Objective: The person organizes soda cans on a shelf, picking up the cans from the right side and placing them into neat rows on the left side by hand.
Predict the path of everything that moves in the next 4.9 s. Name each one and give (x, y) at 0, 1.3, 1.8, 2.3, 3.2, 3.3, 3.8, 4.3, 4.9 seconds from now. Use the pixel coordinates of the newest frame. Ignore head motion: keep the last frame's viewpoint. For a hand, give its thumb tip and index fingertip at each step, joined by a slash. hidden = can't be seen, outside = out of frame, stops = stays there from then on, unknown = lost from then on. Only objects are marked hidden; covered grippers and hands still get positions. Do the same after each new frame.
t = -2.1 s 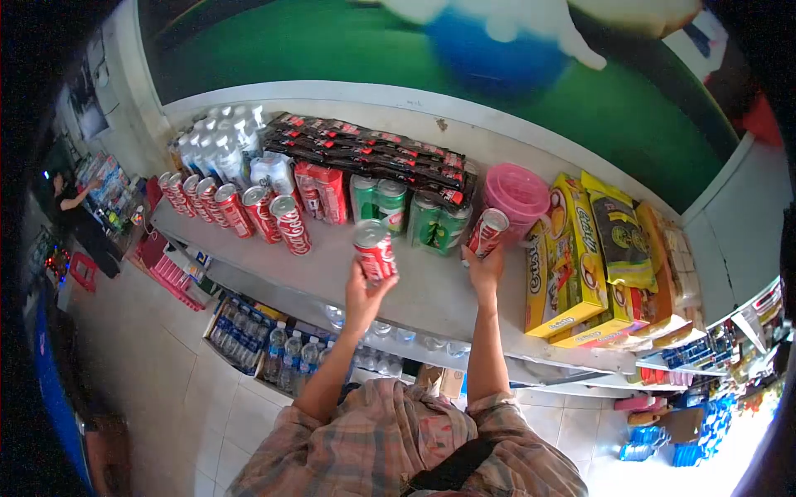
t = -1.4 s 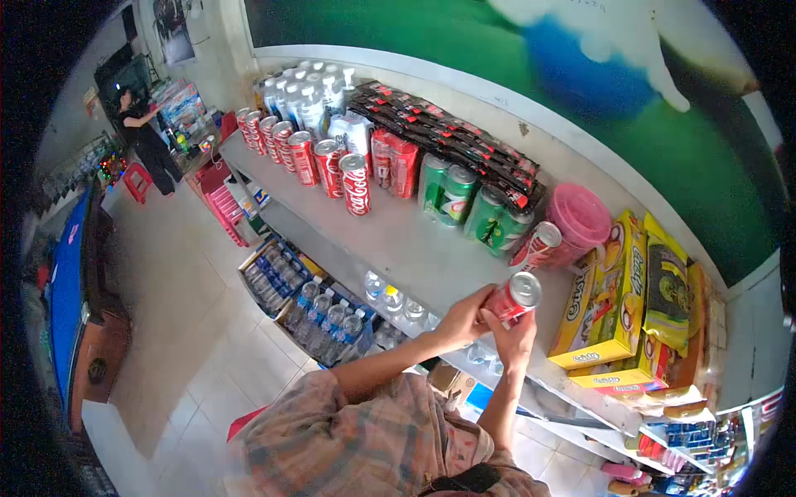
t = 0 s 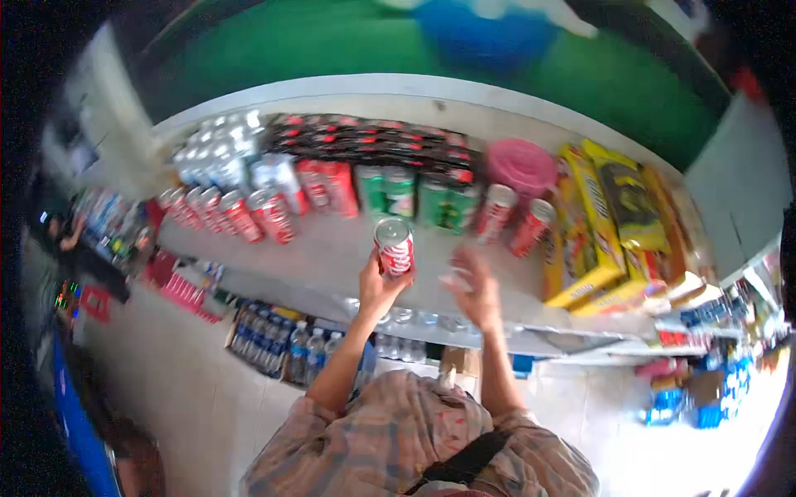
red Coca-Cola can: (396, 247) (513, 243) (513, 244) (513, 242) (521, 251) stops
red Coca-Cola can: (274, 215) (268, 215) (333, 227) (483, 239) stops
red Coca-Cola can: (241, 216) (241, 216) (241, 216) (241, 216) (241, 216) (241, 216) (239, 213) (356, 234) (453, 231)
left hand: (412, 273)/(393, 249) (289, 226)/(258, 217) (348, 244)/(333, 225) (490, 268)/(475, 235) (448, 256)/(426, 226) (382, 236)/(352, 216) (258, 219)/(231, 214) (372, 253)/(361, 231) (467, 260)/(453, 233)
right hand: (446, 283)/(461, 251) (491, 254)/(534, 245) (496, 275)/(529, 262) (495, 267)/(524, 251) (498, 269)/(532, 254) (497, 273)/(533, 257) (496, 275)/(534, 261) (498, 279)/(531, 268) (503, 279)/(529, 267)

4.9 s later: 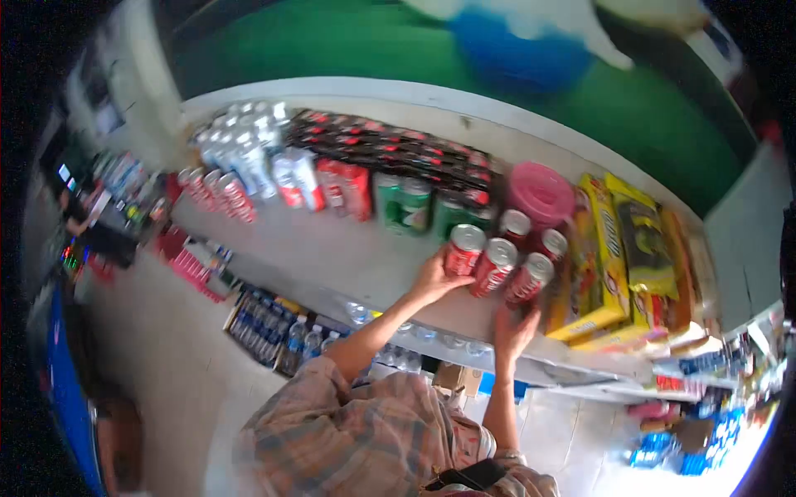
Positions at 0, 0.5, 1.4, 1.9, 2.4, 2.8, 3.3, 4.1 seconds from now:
red Coca-Cola can: (238, 198) (238, 198) (232, 196) (331, 229) (422, 230) stops
red Coca-Cola can: (220, 193) (220, 193) (220, 191) (224, 195) (313, 233) (371, 254) (516, 324) (545, 297)
left hand: (473, 282)/(462, 252) (295, 221)/(281, 211) (220, 187)/(214, 170) (225, 187)/(214, 172) (312, 234)/(297, 191) (385, 274)/(372, 224) (518, 343)/(521, 287) (515, 327)/(499, 285)
right hand: (506, 305)/(533, 296) (441, 302)/(446, 295) (220, 202)/(235, 173) (314, 242)/(343, 206) (409, 237)/(446, 215) (394, 277)/(430, 241) (488, 335)/(519, 315) (527, 317)/(558, 306)

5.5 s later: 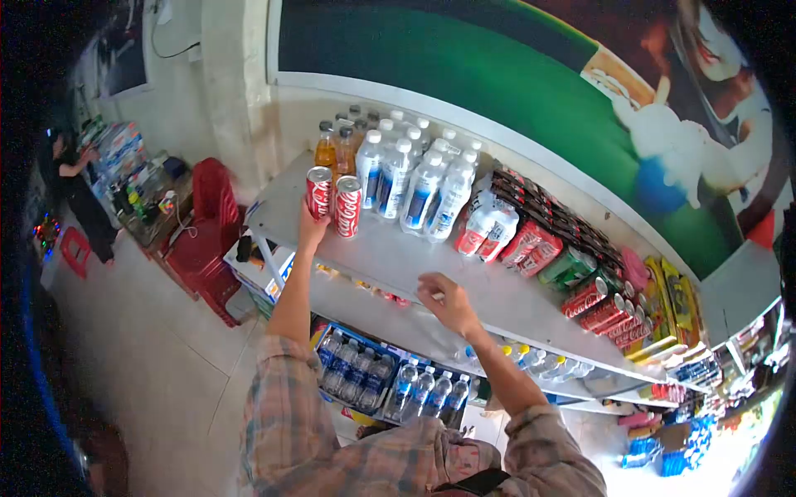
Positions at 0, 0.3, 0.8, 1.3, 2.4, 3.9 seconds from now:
red Coca-Cola can: (347, 206) (347, 206) (386, 230) (597, 343) (623, 334) (617, 337)
red Coca-Cola can: (318, 194) (320, 194) (322, 194) (370, 211) (597, 308) (574, 333)
left hand: (330, 216)/(305, 189) (330, 217)/(312, 195) (333, 214)/(315, 193) (376, 235)/(363, 216) (571, 326)/(563, 297) (318, 438)/(305, 425)
right hand: (421, 294)/(424, 279) (356, 228)/(381, 192) (370, 242)/(396, 219) (588, 342)/(604, 345) (613, 339)/(631, 334) (431, 352)/(433, 345)

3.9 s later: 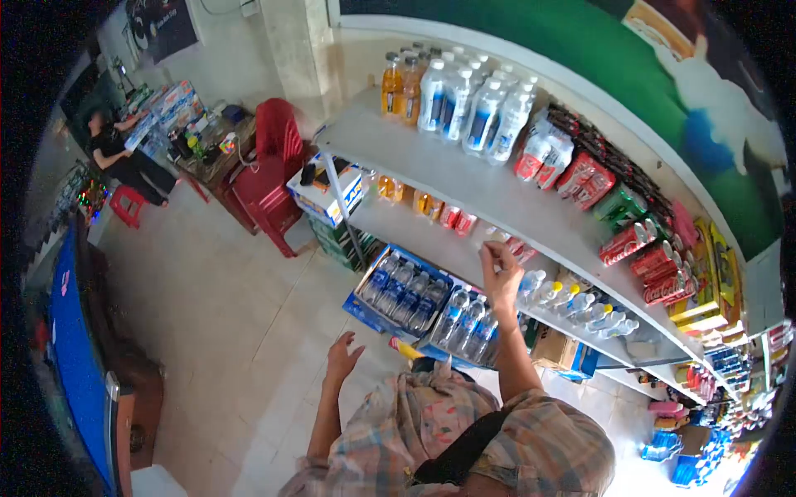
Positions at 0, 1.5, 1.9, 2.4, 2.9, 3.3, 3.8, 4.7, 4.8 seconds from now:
red Coca-Cola can: (637, 235) (637, 235) (637, 235) (637, 235) (637, 235) (637, 235) (638, 244) (352, 106) (351, 91)
red Coca-Cola can: (622, 246) (392, 150) (329, 91) (378, 73) stops
left hand: (363, 348)/(353, 334) (389, 187)/(380, 156) (346, 112)/(339, 96) (391, 84)/(385, 74) (381, 85)/(380, 74) (297, 116)/(298, 111) (294, 169)/(293, 162) (354, 122)/(346, 103) (356, 107)/(347, 92)
right hand: (486, 250)/(489, 244) (389, 179)/(402, 163) (339, 122)/(359, 99) (389, 131)/(399, 129) (388, 132)/(392, 131) (614, 213)/(638, 231) (630, 232)/(646, 243) (342, 124)/(367, 105) (349, 129)/(367, 111)

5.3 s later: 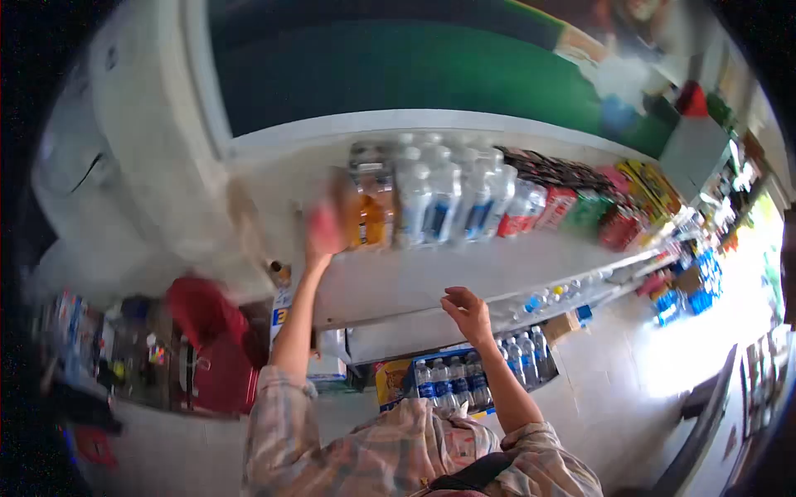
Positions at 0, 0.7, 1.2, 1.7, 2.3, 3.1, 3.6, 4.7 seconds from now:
red Coca-Cola can: (617, 225) (617, 225) (614, 230) (608, 233) (447, 273) (361, 250) stops
left hand: (339, 238)/(328, 223) (375, 267)/(354, 250) (482, 323)/(465, 308) (446, 312)/(430, 297) (349, 244)/(316, 231) (335, 242)/(317, 231) (339, 241)/(319, 227) (554, 289)/(546, 280)
right hand: (445, 302)/(448, 291) (622, 231)/(628, 225) (610, 220)/(620, 201) (609, 228)/(618, 211) (450, 277)/(451, 234) (352, 254)/(360, 215) (357, 276)/(365, 249) (621, 236)/(631, 225)

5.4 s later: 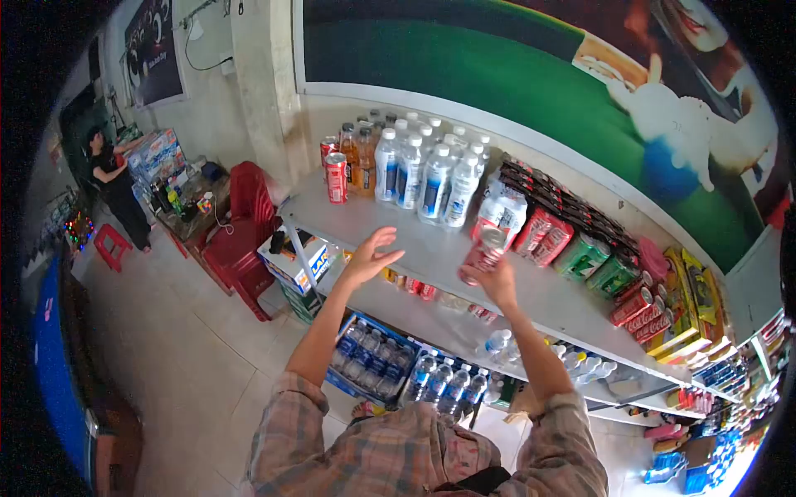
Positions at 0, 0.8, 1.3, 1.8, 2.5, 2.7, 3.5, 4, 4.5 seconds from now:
red Coca-Cola can: (631, 306) (631, 306) (631, 306) (633, 307) (536, 272) (466, 245) (396, 199) (393, 204) (431, 208)
red Coca-Cola can: (483, 256) (363, 181) (365, 189) stops
left hand: (400, 253)/(395, 232) (372, 190)/(358, 177) (373, 211)/(356, 189) (478, 282)/(472, 264) (523, 296)/(510, 262) (469, 264)/(449, 242) (397, 219)/(390, 204) (397, 228)/(371, 206) (516, 301)/(507, 285)
right hand: (466, 269)/(483, 253) (373, 188)/(376, 189) (412, 238)/(419, 230) (621, 311)/(641, 319) (516, 287)/(531, 270) (451, 262)/(466, 245) (390, 230)/(405, 210) (622, 304)/(636, 303) (652, 306)/(670, 292)

